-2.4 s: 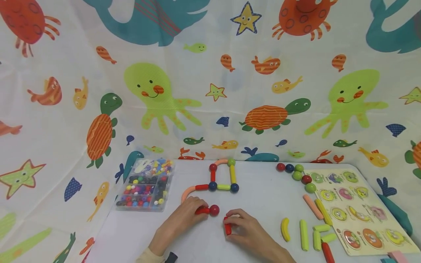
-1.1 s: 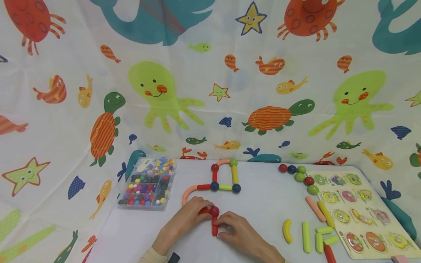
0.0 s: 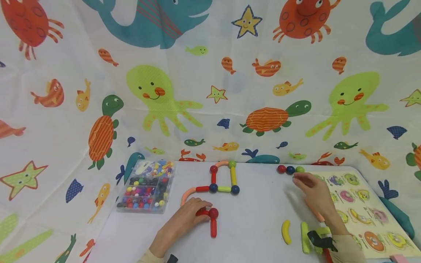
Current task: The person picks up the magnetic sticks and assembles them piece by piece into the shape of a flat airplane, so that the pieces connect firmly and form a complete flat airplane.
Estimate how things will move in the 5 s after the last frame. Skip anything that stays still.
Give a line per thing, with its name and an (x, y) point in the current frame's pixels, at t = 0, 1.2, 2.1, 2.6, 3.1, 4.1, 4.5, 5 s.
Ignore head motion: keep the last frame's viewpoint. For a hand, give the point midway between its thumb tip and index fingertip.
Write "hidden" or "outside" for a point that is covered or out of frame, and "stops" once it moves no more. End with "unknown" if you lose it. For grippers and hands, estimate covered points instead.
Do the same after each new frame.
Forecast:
green magnetic ball: hidden (311, 189) (296, 183) (264, 198) (237, 218) (216, 240) stops
left hand: (208, 214) (209, 213) (205, 219) (211, 228) (212, 229) (212, 227) (212, 227) (213, 230)
right hand: (292, 178) (311, 188) (295, 183) (262, 198) (234, 220) (212, 242) (213, 242) (247, 221)

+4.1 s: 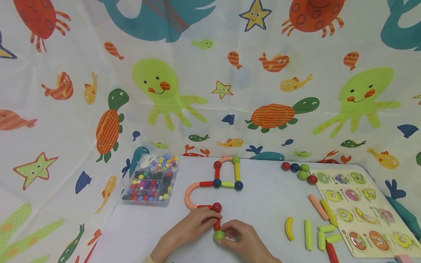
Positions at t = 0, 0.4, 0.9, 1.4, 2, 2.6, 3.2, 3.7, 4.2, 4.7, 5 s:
curved yellow magnetic stick: (289, 229) (289, 229) (289, 229) (289, 229) (287, 225) (272, 228) (244, 239) (235, 243) stops
left hand: (215, 222) (215, 223) (216, 226) (215, 226) (216, 227) (216, 230) (216, 232) (216, 233) (216, 232) (217, 228) (219, 227)
right hand: (215, 237) (216, 237) (250, 218) (297, 206) (282, 227) (266, 229) (238, 241) (228, 246) (227, 245) (253, 215) (287, 188)

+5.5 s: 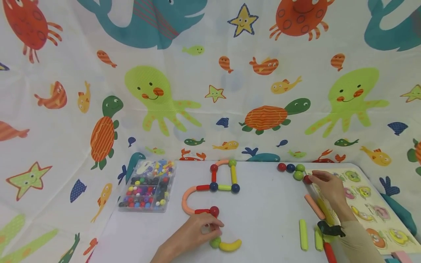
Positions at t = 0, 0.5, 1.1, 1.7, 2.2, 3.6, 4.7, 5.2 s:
red magnetic ball: (308, 180) (307, 179) (306, 180) (271, 197) (248, 226) (243, 233) stops
left hand: (219, 232) (221, 234) (228, 245) (229, 250) (228, 250) (229, 249) (224, 241) (223, 240)
right hand: (309, 174) (304, 177) (303, 178) (267, 196) (243, 225) (239, 233) (264, 206) (313, 197)

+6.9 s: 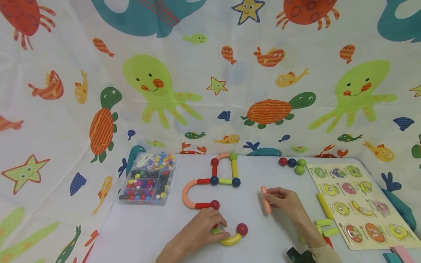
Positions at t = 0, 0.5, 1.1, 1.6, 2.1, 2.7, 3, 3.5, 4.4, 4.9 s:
straight pink magnetic stick: (266, 200) (247, 205) (241, 211) stops
green magnetic ball: (300, 170) (300, 170) (300, 170) (300, 170) (300, 170) (299, 171) (300, 170) (295, 174) (245, 189) (241, 192)
left hand: (225, 234) (227, 238) (227, 242) (227, 242) (227, 240) (227, 228) (228, 224) (235, 221) (241, 218) (242, 219)
right hand: (262, 193) (245, 200) (238, 205) (238, 207) (271, 183) (300, 169) (300, 169) (294, 173) (243, 189) (239, 192)

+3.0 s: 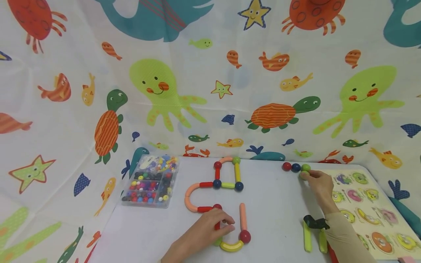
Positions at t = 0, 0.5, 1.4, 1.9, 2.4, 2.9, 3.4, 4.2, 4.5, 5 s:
green magnetic ball: (304, 175) (299, 179) (248, 193) (244, 196) (243, 197) stops
short lime magnetic stick: (329, 229) (329, 229) (329, 229) (329, 229) (329, 229) (329, 229) (329, 229) (329, 229) (329, 227) (322, 219)
left hand: (231, 229) (238, 226) (244, 223) (245, 224) (245, 225) (221, 207) (218, 211) stops
right hand: (304, 174) (298, 178) (246, 193) (242, 196) (241, 196) (239, 200) (267, 194) (325, 218) (324, 225) (317, 220)

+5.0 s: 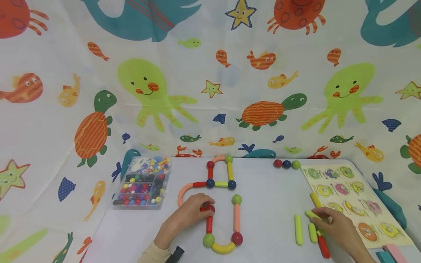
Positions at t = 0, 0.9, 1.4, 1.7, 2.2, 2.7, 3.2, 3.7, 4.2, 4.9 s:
green magnetic ball: (237, 199) (237, 199) (237, 199) (237, 199) (237, 198) (234, 206) stops
short lime magnetic stick: (312, 216) (239, 202) (222, 206) stops
right hand: (308, 216) (233, 204) (218, 209) (216, 212) (223, 199) (225, 199) (225, 200) (266, 195) (321, 201) (312, 204)

